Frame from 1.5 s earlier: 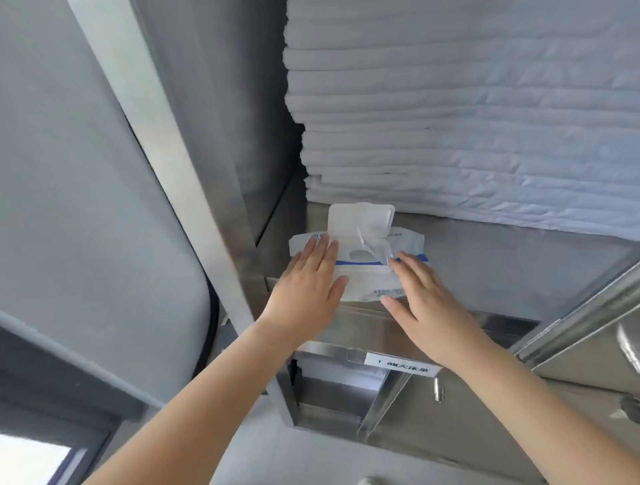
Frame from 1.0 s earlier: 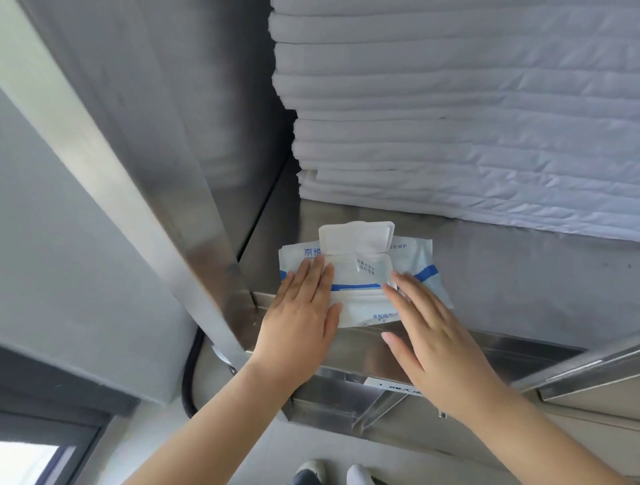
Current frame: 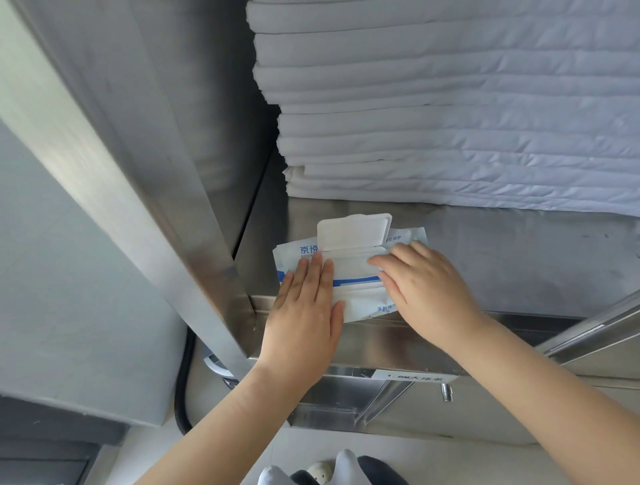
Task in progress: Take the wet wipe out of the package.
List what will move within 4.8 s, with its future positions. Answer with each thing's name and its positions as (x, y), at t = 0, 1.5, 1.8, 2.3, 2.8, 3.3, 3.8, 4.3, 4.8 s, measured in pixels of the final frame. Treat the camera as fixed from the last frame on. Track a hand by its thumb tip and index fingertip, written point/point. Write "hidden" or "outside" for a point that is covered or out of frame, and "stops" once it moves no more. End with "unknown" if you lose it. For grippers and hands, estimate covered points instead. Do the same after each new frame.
left hand: (337, 299)/(324, 260) (335, 306)/(320, 269) (337, 301)/(322, 262) (340, 302)/(316, 258) (358, 285)/(315, 234) (358, 286)/(314, 235) (349, 286)/(337, 249) (349, 293)/(328, 262) (347, 292)/(325, 261)
right hand: (387, 272)/(378, 268) (362, 271)/(360, 273) (366, 264)/(369, 272) (371, 257)/(367, 267) (368, 256)/(369, 265) (393, 261)/(385, 269) (371, 265)/(371, 268) (376, 275)/(379, 275) (376, 282)/(383, 279)

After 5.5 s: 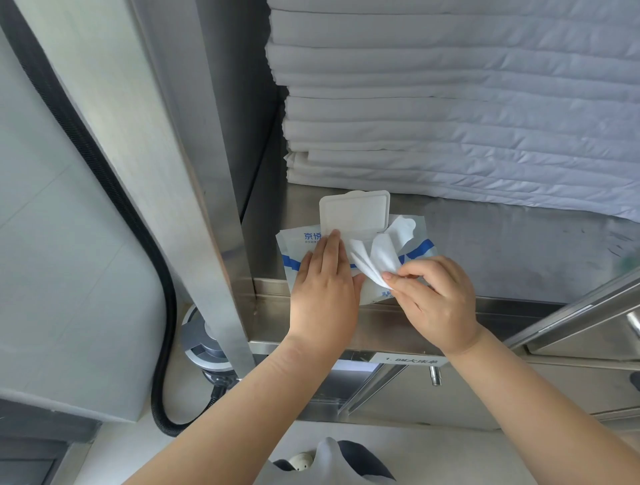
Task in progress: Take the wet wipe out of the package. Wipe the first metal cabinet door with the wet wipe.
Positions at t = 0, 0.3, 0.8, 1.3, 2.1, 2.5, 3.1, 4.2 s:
white wet wipe: (378, 256) (379, 265) (386, 273) (387, 273) (397, 229) (367, 259) (363, 287) (559, 256)
left hand: (357, 273)/(336, 243) (349, 284)/(336, 249) (374, 279)/(362, 251) (359, 263)/(356, 256) (350, 177)/(341, 154) (329, 230)/(342, 225) (344, 279)/(341, 265) (479, 272)/(529, 264)
right hand: (394, 267)/(386, 266) (403, 266)/(402, 269) (402, 290)/(401, 277) (426, 252)/(420, 254) (457, 174)/(479, 174) (406, 235)/(403, 222) (380, 262)/(381, 248) (609, 256)/(590, 264)

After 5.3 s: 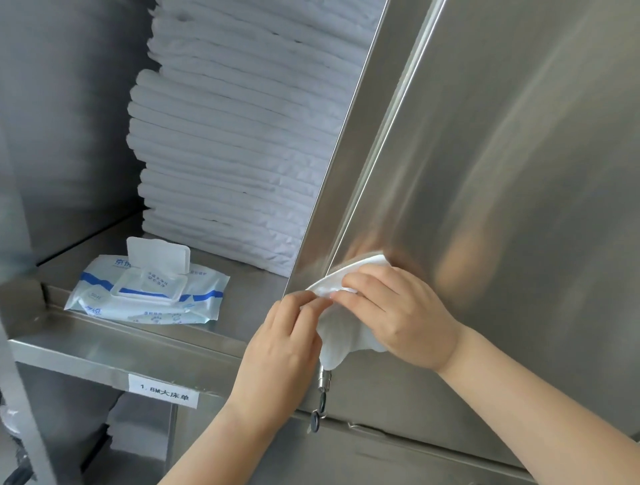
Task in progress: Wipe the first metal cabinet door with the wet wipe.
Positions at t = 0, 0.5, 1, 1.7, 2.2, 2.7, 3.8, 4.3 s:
white wet wipe: (342, 312) (338, 307) (323, 328) (296, 368) (286, 384) (333, 343) outside outside
left hand: (301, 331)/(327, 295) (346, 343)/(324, 291) (339, 348)/(301, 313) (304, 405)/(291, 368) (301, 418)/(289, 384) (343, 367)/(312, 328) (518, 51)/outside outside
right hand: (354, 284)/(338, 280) (355, 306)/(334, 263) (336, 327)/(315, 293) (308, 391)/(293, 364) (296, 414)/(277, 385) (348, 337)/(325, 319) outside outside

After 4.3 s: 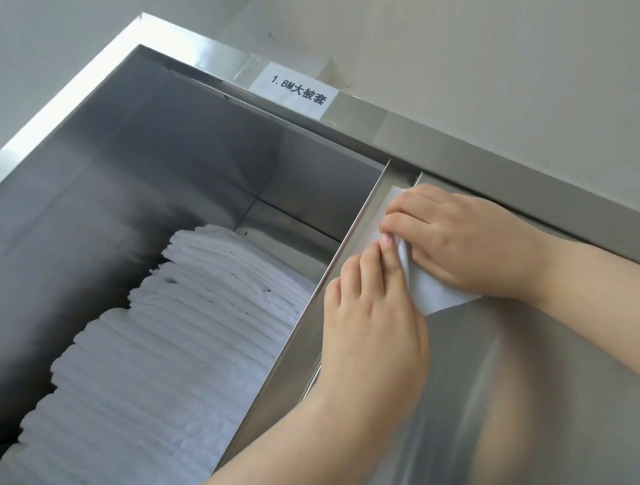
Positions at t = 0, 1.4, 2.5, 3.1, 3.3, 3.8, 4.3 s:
white wet wipe: (412, 262) (332, 407) outside outside outside outside (306, 479)
left hand: (399, 299)/(380, 246) (348, 481)/(317, 378) outside outside outside outside outside/(289, 450)
right hand: (415, 232)/(393, 225) (342, 389)/(330, 376) outside outside outside outside (343, 431)/(301, 419)

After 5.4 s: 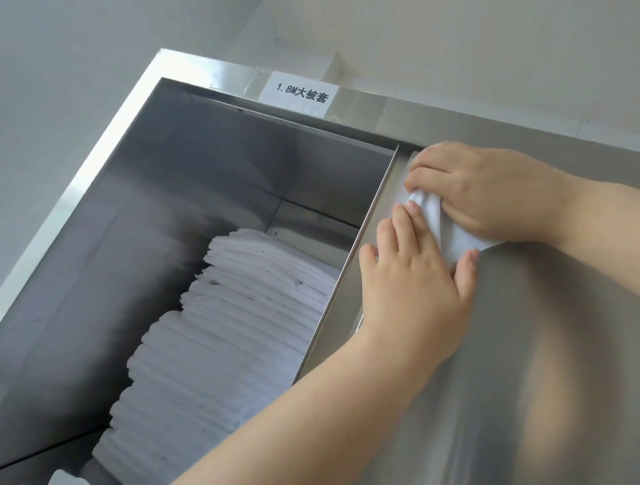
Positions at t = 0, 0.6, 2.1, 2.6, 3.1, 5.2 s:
white wet wipe: (435, 215) (397, 281) outside outside outside outside
left hand: (464, 249)/(408, 199) (429, 329)/(384, 271) outside outside outside outside
right hand: (449, 181)/(419, 188) (418, 260)/(386, 257) outside outside outside outside

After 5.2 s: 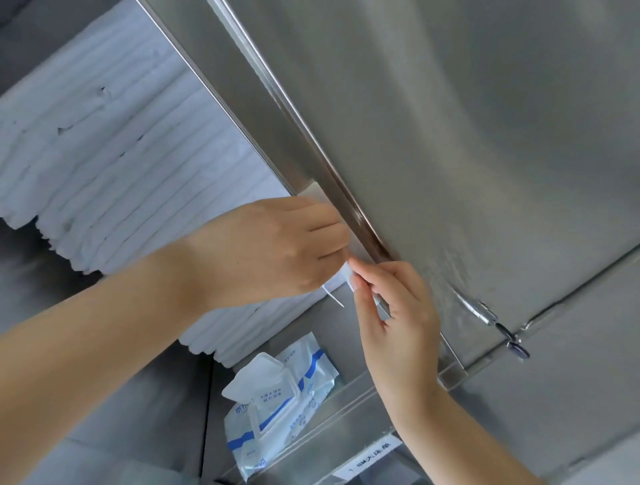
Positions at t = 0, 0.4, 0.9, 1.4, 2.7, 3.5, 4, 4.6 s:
white wet wipe: (342, 262) (406, 335) (425, 365) (392, 347) outside outside (46, 211) (343, 404)
left hand: (323, 254)/(306, 273) (365, 305)/(366, 325) (394, 362)/(392, 359) (388, 357)/(367, 335) outside outside (12, 163)/(70, 130) (311, 403)/(301, 393)
right hand: (362, 273)/(354, 251) (413, 332)/(405, 321) (423, 384)/(429, 356) (383, 380)/(397, 327) outside unknown

